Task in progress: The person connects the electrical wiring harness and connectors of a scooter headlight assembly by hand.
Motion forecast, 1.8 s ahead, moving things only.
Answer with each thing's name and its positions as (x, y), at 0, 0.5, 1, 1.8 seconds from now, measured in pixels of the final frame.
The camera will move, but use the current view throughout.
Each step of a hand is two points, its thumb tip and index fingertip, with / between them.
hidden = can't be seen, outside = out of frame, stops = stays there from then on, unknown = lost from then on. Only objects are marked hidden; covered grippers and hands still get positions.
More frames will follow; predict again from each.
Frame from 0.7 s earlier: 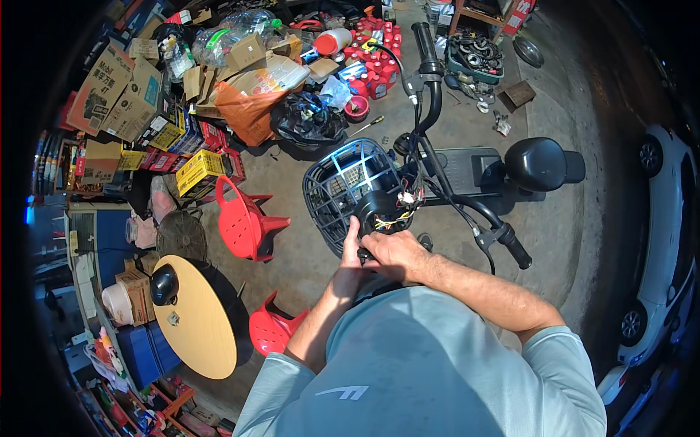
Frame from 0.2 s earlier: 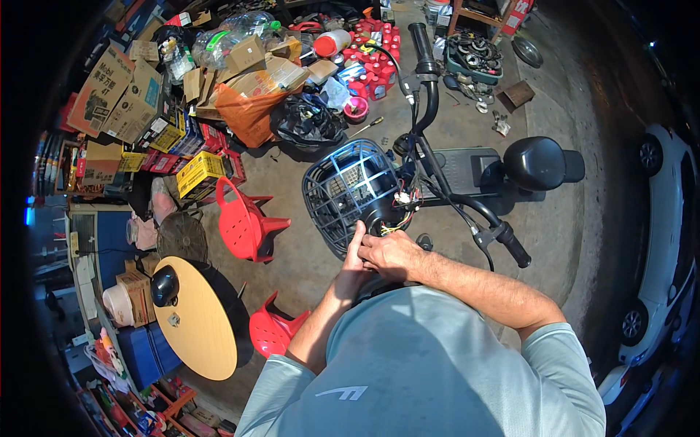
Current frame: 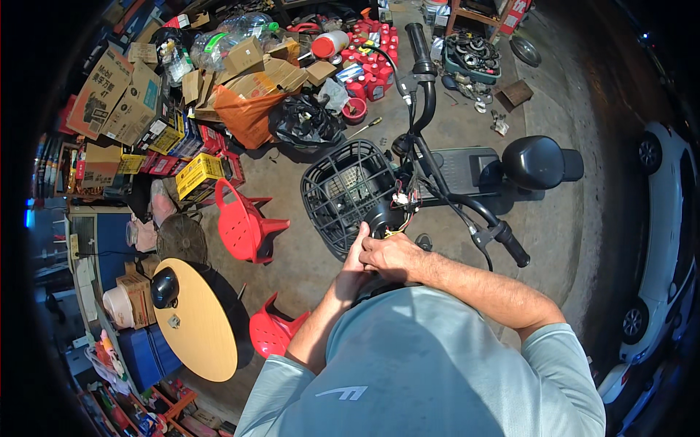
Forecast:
black scooter headlight assembly with wires: (381, 224) (382, 226) (379, 233) (370, 213)
left hand: (359, 222)/(389, 232) (362, 224)/(394, 232) (352, 226)/(379, 227) (349, 202)/(366, 206)
right hand: (373, 267)/(370, 261) (376, 270)/(371, 262) (404, 255)/(406, 247) (384, 225)/(387, 226)

